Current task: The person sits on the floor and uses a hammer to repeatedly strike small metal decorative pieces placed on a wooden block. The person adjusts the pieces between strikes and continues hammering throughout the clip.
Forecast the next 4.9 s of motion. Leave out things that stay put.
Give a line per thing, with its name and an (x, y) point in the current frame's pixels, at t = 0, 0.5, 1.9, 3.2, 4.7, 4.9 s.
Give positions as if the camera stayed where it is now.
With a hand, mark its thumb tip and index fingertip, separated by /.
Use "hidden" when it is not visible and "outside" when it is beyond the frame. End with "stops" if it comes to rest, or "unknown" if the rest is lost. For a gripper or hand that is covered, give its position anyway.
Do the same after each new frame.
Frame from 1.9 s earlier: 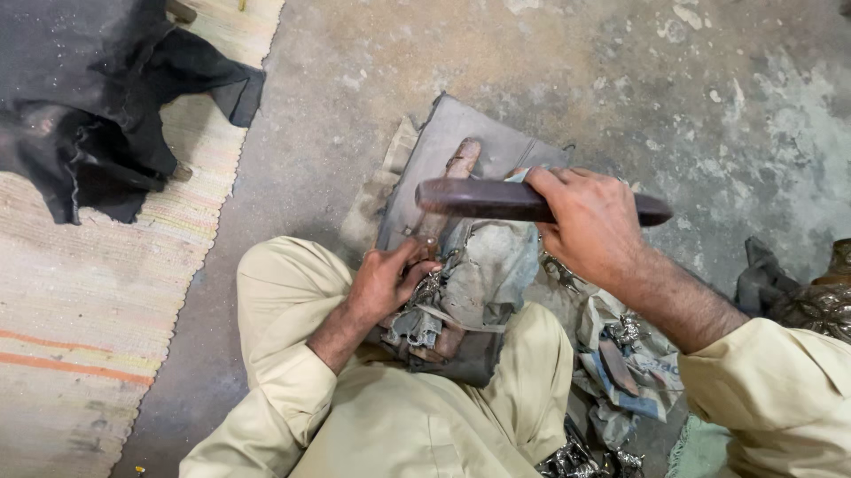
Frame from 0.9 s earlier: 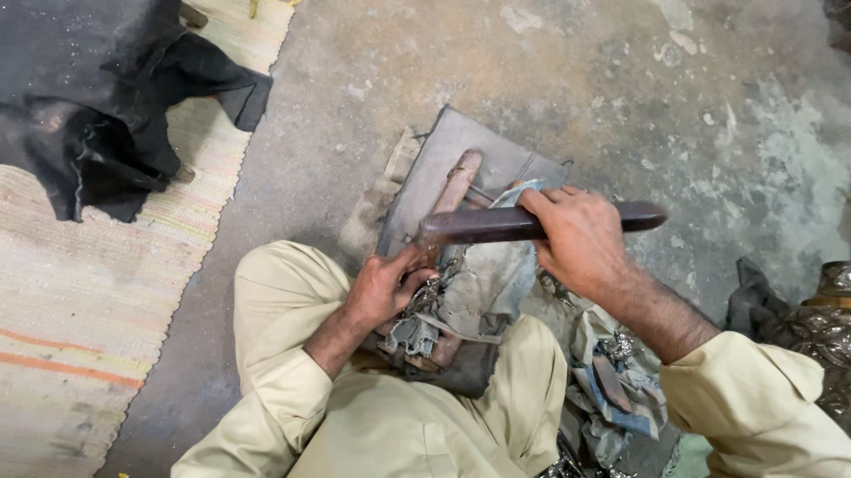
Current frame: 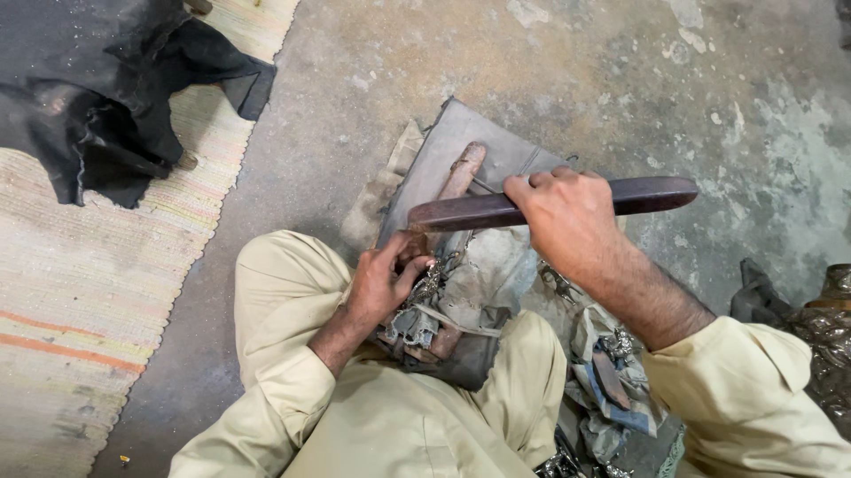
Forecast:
dark wooden mallet stick: (553, 204) (518, 160) (541, 208) (534, 209) (543, 218) (545, 217)
left hand: (428, 260)/(418, 236) (423, 256)/(413, 240) (429, 260)/(421, 236) (427, 275)/(419, 246) stops
right hand: (531, 206)/(516, 189) (518, 185)/(513, 155) (541, 223)/(521, 195) (530, 219)/(517, 195) (533, 227)/(521, 198) (533, 226)/(522, 196)

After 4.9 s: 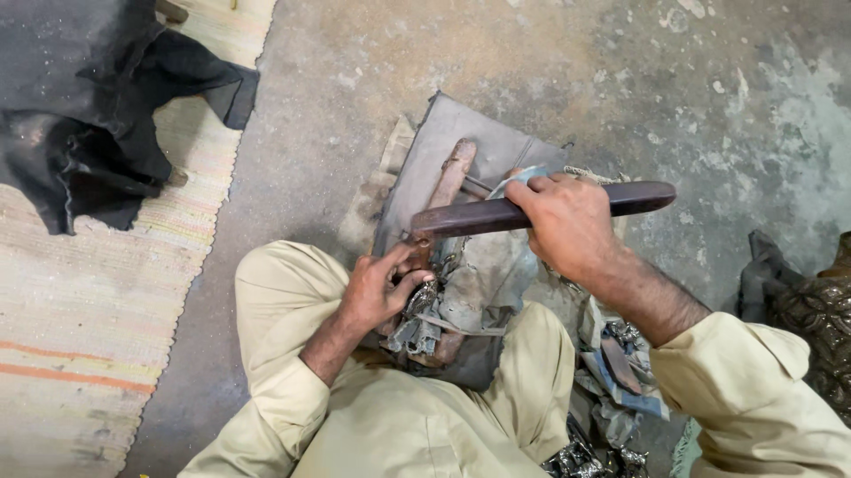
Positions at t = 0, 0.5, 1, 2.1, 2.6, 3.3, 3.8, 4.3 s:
dark wooden mallet stick: (543, 210) (522, 185) (526, 192) (584, 340) (563, 372) (516, 191) (534, 198) (544, 217)
small brown-handled chisel: (420, 255) (416, 257) (410, 257) (325, 246) (385, 242) (397, 250) (406, 254) (365, 261)
left hand: (428, 277)/(419, 247) (423, 274)/(415, 241) (423, 272)/(407, 249) (337, 251)/(327, 235) (394, 257)/(388, 232) (404, 267)/(395, 241) (419, 272)/(401, 251) (371, 260)/(361, 247)
right hand: (531, 220)/(518, 189) (525, 200)/(522, 174) (511, 195)/(492, 181) (567, 316)/(569, 325) (541, 350)/(543, 356) (493, 216)/(496, 184) (506, 198)/(482, 181) (541, 248)/(548, 228)

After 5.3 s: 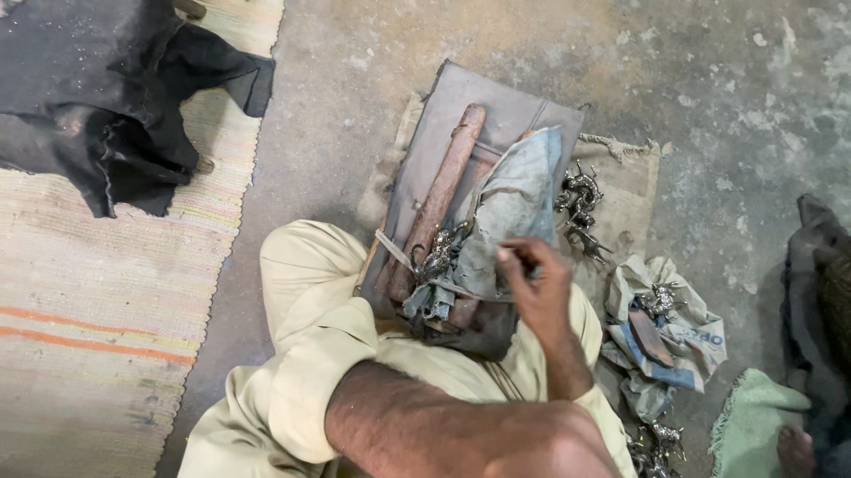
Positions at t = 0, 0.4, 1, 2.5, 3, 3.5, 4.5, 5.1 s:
dark wooden mallet stick: (591, 337) (607, 411) (607, 411) (607, 411) (607, 411) (601, 364) (593, 304) (549, 228)
small brown-handled chisel: hidden hidden (426, 301) (430, 230) (401, 222) (339, 224) (408, 232) (412, 233)
silver metal animal figurine: (440, 252) (453, 257) (471, 263) (450, 246) stops
thin grey strap: (448, 285) (448, 285) (444, 282) (455, 225) (452, 229) (481, 243) stops
left hand: outside (505, 471)/(512, 447) (412, 299)/(437, 266) (433, 226)/(435, 211) (423, 234)/(402, 214) (350, 232)/(344, 215) (421, 245)/(409, 217) (420, 244)/(414, 223)
right hand: (503, 252)/(503, 242) (410, 258)/(428, 251) (497, 288)/(497, 272) (474, 235)/(475, 221) (472, 263)/(481, 237) (582, 346)/(585, 337) (572, 301)/(570, 277) (530, 229)/(515, 191)

